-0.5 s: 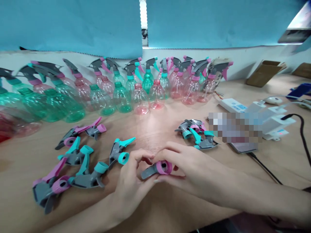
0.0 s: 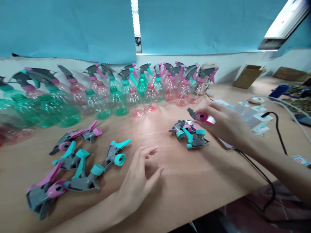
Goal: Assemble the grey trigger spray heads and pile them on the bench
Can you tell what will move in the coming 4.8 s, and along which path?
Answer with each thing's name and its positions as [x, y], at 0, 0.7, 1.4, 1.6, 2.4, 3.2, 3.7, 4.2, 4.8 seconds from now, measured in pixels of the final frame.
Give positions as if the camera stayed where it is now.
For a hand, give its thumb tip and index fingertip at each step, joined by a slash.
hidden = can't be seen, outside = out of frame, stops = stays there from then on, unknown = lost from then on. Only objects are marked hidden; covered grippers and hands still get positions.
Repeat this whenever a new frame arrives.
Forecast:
grey spray head with pink collar and trigger: [201, 117] hidden hidden hidden [194, 134] stops
grey spray head with teal collar and trigger: [114, 154] [114, 154] [114, 154] [114, 154] [114, 154] [114, 154] [114, 154] [111, 162] [121, 161]
left hand: [158, 166]/[157, 150] [176, 146]/[175, 133] [183, 145]/[172, 130] [181, 146]/[172, 128] [179, 153]/[180, 137] [171, 168]/[180, 157] [147, 178]/[157, 167] [112, 173]/[116, 157] [130, 161]/[128, 155]
right hand: [196, 121]/[196, 118] [180, 149]/[179, 126] [176, 146]/[174, 123] [173, 146]/[171, 124] [193, 135]/[189, 126] [217, 142]/[216, 139] [193, 139]/[190, 136] [124, 163]/[124, 162] [117, 157]/[124, 158]

